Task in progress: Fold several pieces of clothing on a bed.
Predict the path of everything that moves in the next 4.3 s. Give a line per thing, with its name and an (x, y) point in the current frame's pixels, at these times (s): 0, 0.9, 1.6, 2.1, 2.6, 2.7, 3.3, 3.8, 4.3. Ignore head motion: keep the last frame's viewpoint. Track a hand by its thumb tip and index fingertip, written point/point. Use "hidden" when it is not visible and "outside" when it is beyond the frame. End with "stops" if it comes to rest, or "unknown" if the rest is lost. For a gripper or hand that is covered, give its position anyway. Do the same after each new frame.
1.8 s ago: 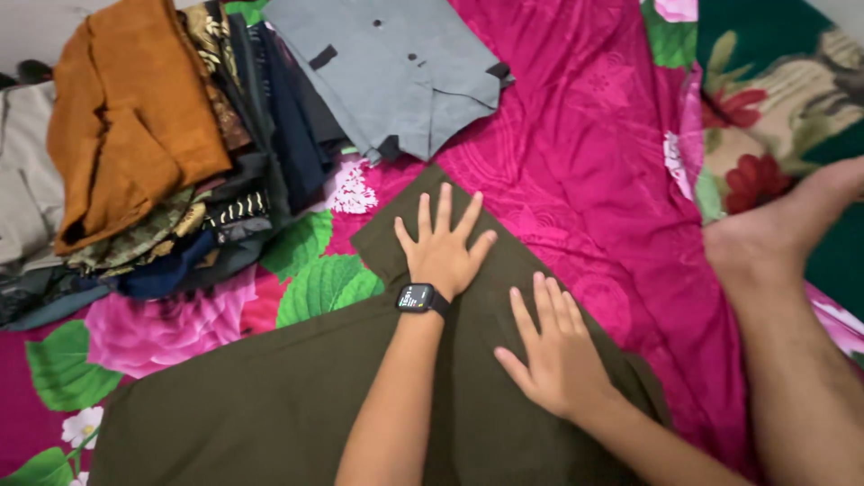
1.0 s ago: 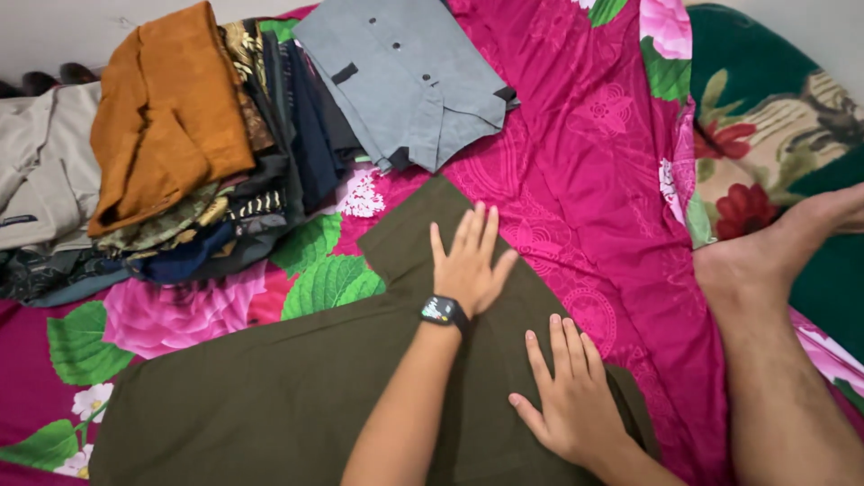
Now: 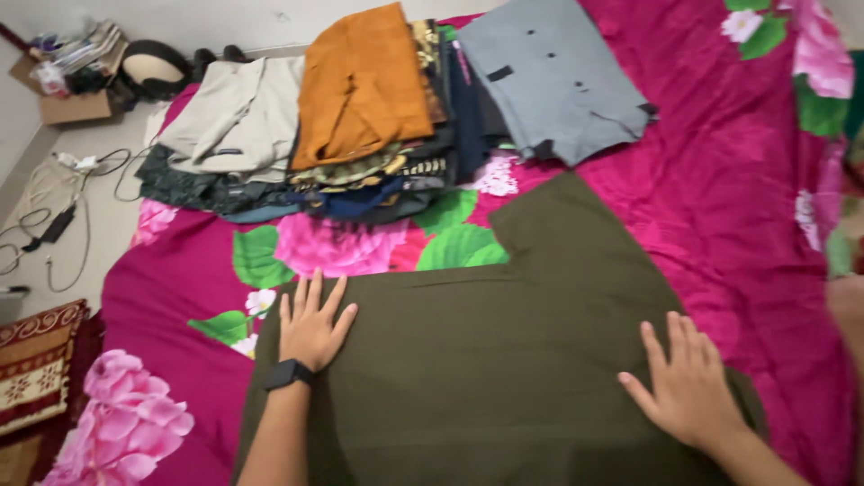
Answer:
olive green shirt: (493, 378) (515, 436) (511, 468) (491, 477) (488, 472) (482, 470) (467, 479) (459, 473) (461, 481)
left hand: (355, 311)/(345, 277) (301, 356)/(300, 345) (420, 433)/(426, 411) (555, 429)/(540, 386) (549, 413)/(527, 384) (550, 413)/(525, 382) (561, 412)/(535, 373) (544, 402)/(532, 365) (574, 428)/(559, 387)
right hand: (625, 372)/(651, 321) (710, 303)/(704, 301) (675, 361)/(670, 347) (654, 361)/(648, 352) (660, 368)/(654, 367) (656, 380)/(651, 383) (649, 386)/(660, 387) (653, 417)/(651, 423) (662, 422)/(696, 394)

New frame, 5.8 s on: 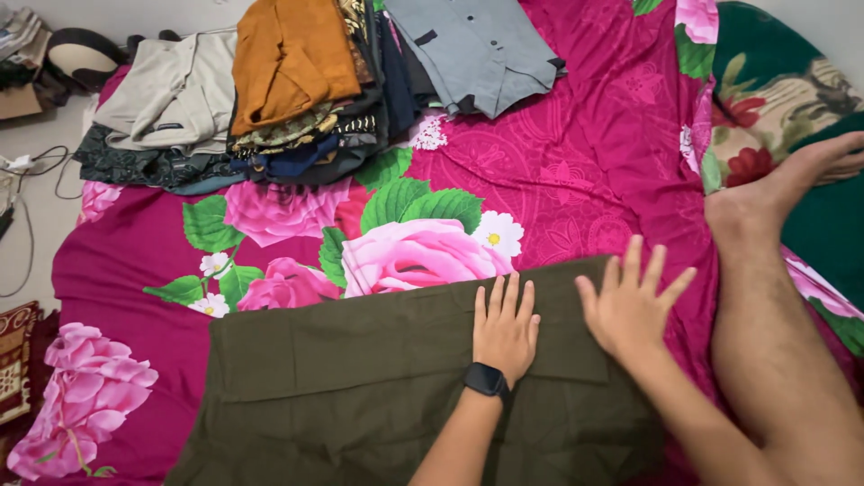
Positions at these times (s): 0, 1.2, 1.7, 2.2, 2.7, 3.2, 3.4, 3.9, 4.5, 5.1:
left hand: (537, 316)/(528, 281) (534, 320)/(527, 284) (538, 321)/(533, 284) (533, 338)/(526, 292) (505, 363)/(492, 305) (540, 317)/(526, 280) (542, 318)/(529, 283) (479, 328)/(474, 290) (351, 337)/(344, 300) (241, 324)/(222, 303)
right hand: (577, 286)/(597, 254) (536, 322)/(546, 281) (542, 315)/(541, 282) (536, 320)/(543, 280) (537, 320)/(544, 280) (539, 322)/(544, 280) (549, 319)/(545, 281) (557, 311)/(564, 271) stops

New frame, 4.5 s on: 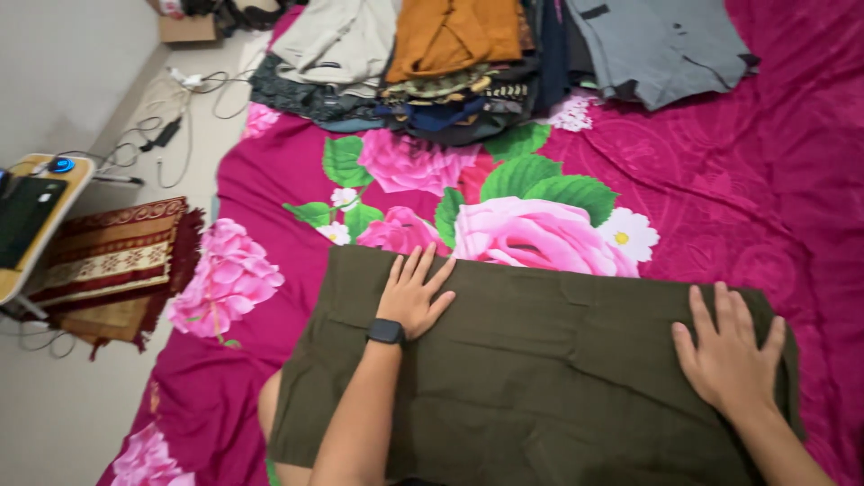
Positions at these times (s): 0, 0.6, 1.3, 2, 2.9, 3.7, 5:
left hand: (452, 295)/(453, 258) (357, 255)/(345, 232) (460, 282)/(454, 235) (395, 254)/(378, 220) (405, 309)/(397, 250) (468, 313)/(464, 252) (440, 328)/(431, 259)
right hand: (677, 332)/(697, 290) (676, 330)/(699, 289) (507, 293)/(511, 260) (508, 292)/(515, 260) (466, 288)/(483, 250) (488, 306)/(507, 264) (478, 310)/(486, 262)

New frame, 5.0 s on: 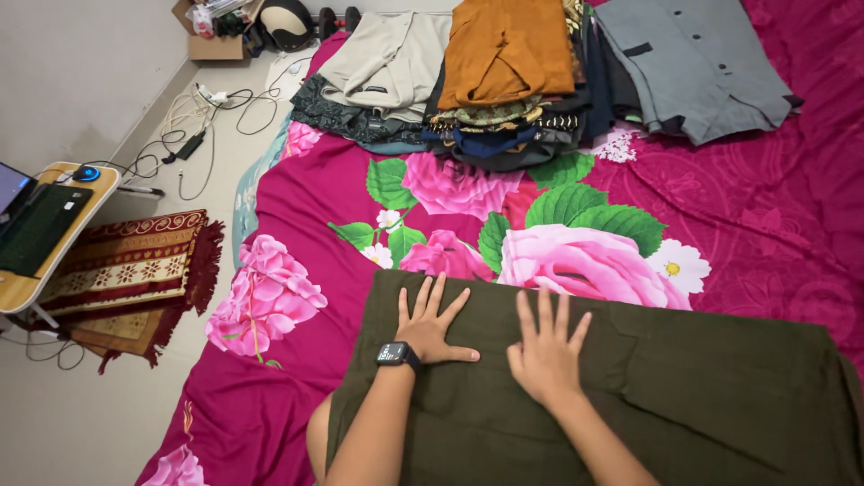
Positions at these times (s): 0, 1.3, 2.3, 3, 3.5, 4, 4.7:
left hand: (476, 361)/(466, 290) (469, 364)/(483, 298) (388, 338)/(384, 280) (429, 349)/(428, 282) (422, 351)/(420, 282) (426, 353)/(424, 283) (545, 353)/(548, 309)
right hand: (516, 344)/(526, 294) (527, 348)/(547, 305) (525, 345)/(544, 304) (527, 347)/(546, 305) (444, 337)/(453, 298) (496, 338)/(513, 295) (542, 342)/(564, 302)

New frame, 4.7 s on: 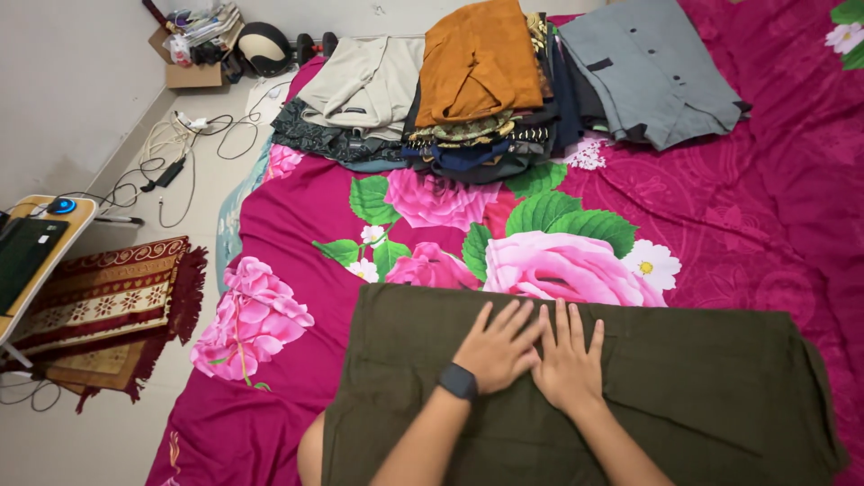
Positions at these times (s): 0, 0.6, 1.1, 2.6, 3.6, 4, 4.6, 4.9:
left hand: (531, 358)/(531, 315) (417, 331)/(405, 286) (422, 369)/(409, 297) (488, 371)/(488, 300) (518, 362)/(504, 313) (597, 378)/(590, 328) (621, 391)/(626, 348) (620, 390)/(617, 346)
right hand: (528, 348)/(546, 307) (524, 347)/(542, 307) (526, 350)/(545, 309) (514, 345)/(530, 302) (548, 334)/(551, 313) (639, 354)/(653, 314) (690, 368)/(714, 324) (669, 368)/(688, 326)

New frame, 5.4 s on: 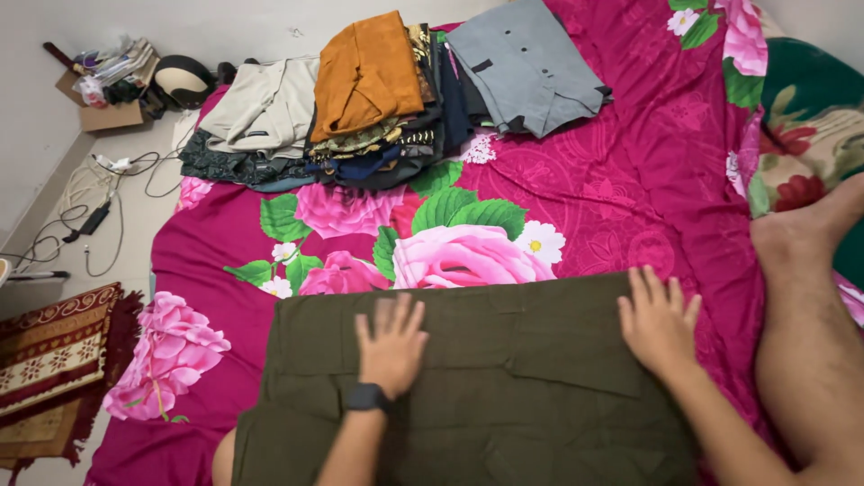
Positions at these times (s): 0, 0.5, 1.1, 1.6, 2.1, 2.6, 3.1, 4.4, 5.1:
olive green shirt: (470, 389) (498, 368) (486, 324) stops
left hand: (422, 337)/(414, 304) (325, 322)/(322, 309) (460, 322)/(456, 288) (431, 432)/(436, 356) (418, 341)/(412, 308) (429, 338)/(422, 318) (325, 317)/(290, 307) (360, 354)/(323, 313) (358, 354)/(323, 310)
right hand: (621, 304)/(637, 270) (642, 300)/(646, 284) (531, 311)/(527, 272) (557, 443)/(544, 388) (511, 351)/(514, 313) (512, 349)/(514, 311) (510, 346)/(512, 308) (409, 345)/(412, 306) (569, 322)/(590, 308)

